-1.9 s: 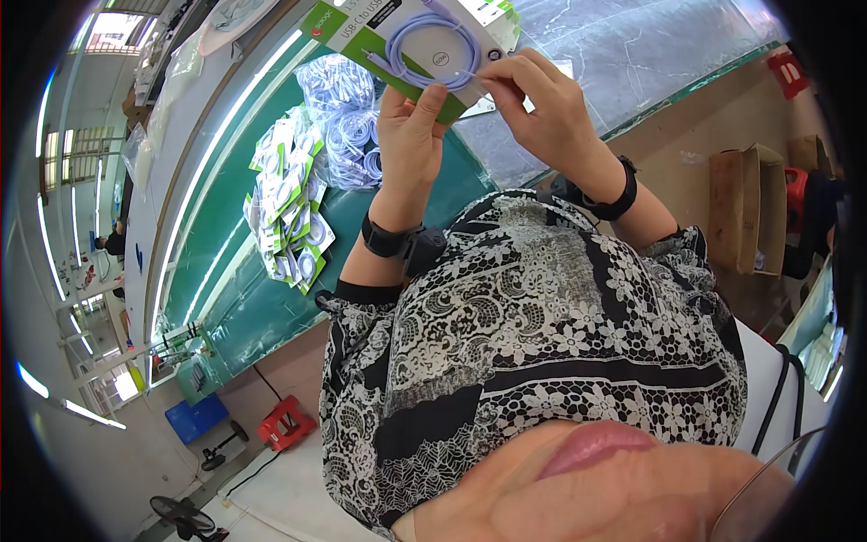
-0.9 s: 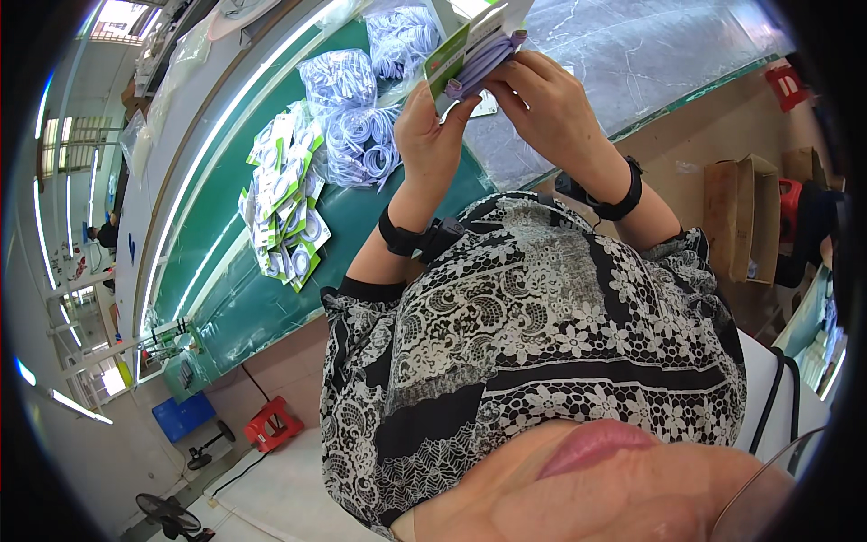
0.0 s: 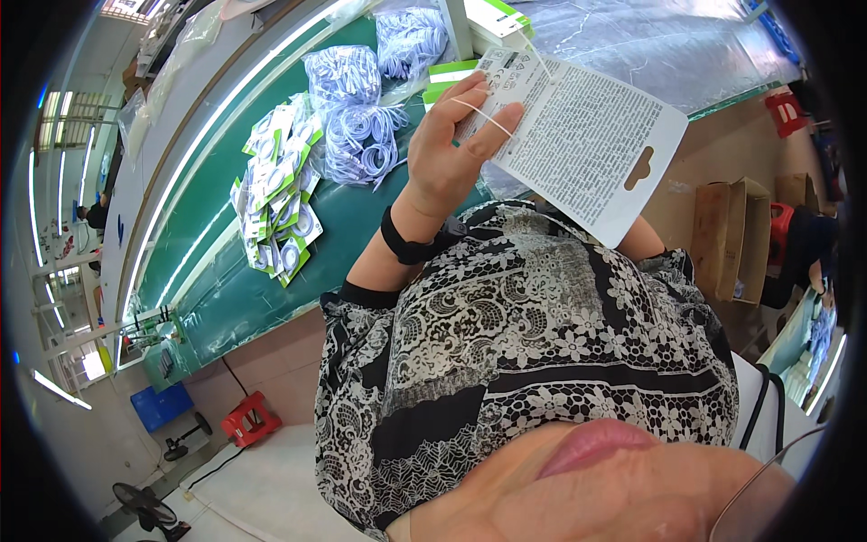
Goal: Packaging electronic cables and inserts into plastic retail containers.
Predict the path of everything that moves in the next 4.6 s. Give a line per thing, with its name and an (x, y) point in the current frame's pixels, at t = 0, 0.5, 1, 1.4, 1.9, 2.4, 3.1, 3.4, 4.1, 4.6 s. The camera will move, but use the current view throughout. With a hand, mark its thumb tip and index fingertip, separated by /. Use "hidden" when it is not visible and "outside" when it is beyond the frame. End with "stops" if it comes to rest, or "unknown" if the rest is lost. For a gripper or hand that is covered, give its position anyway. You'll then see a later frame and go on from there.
green and white card with tied lavender cable: (576, 138) (483, 71) (468, 78) (437, 90) (445, 110) (449, 131) (477, 141) (445, 148) (298, 178) hidden
green and white backing card: (451, 84) (451, 84) (451, 84) (451, 84) (451, 84) (451, 84) (451, 84) (451, 84) (451, 84) (495, 95)
left hand: (502, 124)/(519, 113) (478, 118)/(485, 85) (467, 113)/(471, 86) (436, 118)/(440, 101) (454, 138)/(452, 122) (462, 156)/(457, 141) (485, 169)/(480, 152) (451, 172)/(444, 160) (309, 178)/(287, 186) (486, 131)/(464, 127)
right hand: (509, 117)/(507, 102) (532, 100)/(517, 69) (504, 102)/(501, 79) (483, 112)/(481, 102) (479, 87)/(475, 68) (461, 121)/(444, 102) (483, 132)/(484, 128) (499, 159)/(487, 129) (589, 236)/(584, 227) (587, 263)/(585, 254)

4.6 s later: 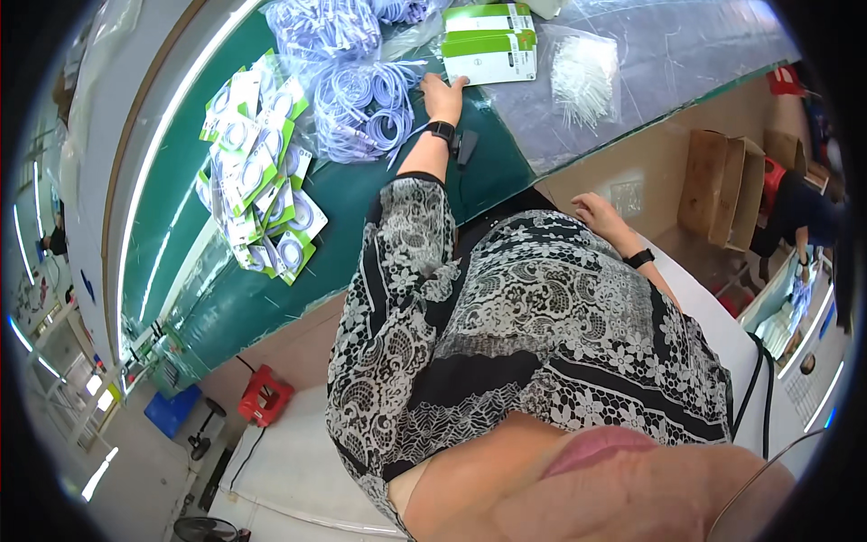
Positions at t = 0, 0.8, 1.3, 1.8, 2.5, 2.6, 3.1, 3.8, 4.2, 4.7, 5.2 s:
green and white backing card: (489, 58) (490, 126) (543, 138) (520, 129) (662, 139) (627, 114) (596, 115) (568, 113) (528, 121) (550, 149) (555, 158)
coiled lavender cable: (383, 129) (383, 129) (362, 138) (472, 120) (569, 108) (568, 95) (570, 97) (596, 110) (542, 115) (551, 131) (552, 142)
left hand: (463, 83)/(438, 80) (457, 151)/(462, 153) (385, 143)/(376, 141) (440, 141)/(439, 125) (465, 136)/(484, 121) (478, 147)/(491, 131) (482, 95)/(478, 77) (483, 81)/(493, 83) (472, 87)/(480, 73) (471, 95)/(475, 74) (471, 102)/(471, 78)
right hand: (578, 211)/(575, 202) (521, 130)/(514, 132) (570, 145)/(563, 146) (505, 120)/(497, 126) (503, 94)/(492, 97) (509, 84)/(495, 87) (519, 83)/(504, 92) (519, 92)/(545, 79) (522, 108)/(516, 78) (547, 114)/(525, 106) (554, 110)/(520, 107)

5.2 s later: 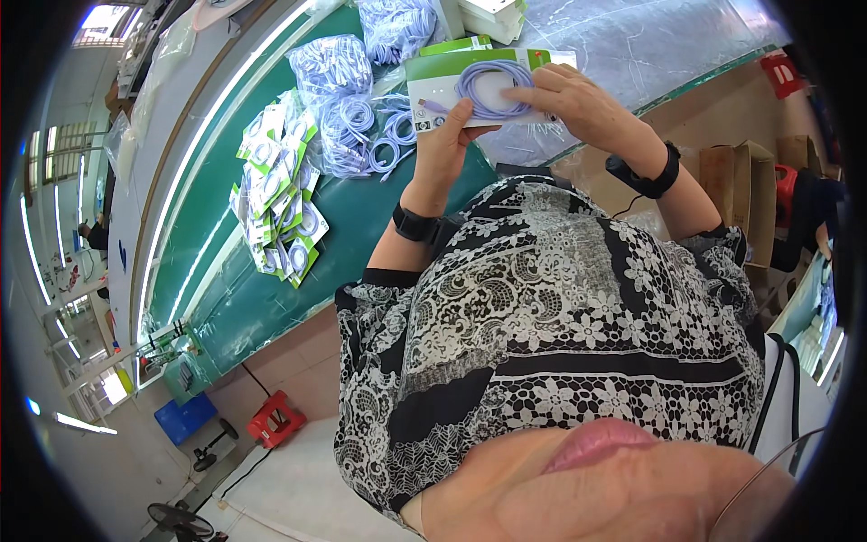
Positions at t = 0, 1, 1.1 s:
coiled lavender cable: (494, 89) (480, 77) (478, 77)
right hand: (546, 104)/(508, 100) (507, 111)/(493, 96) (505, 111)/(492, 97)

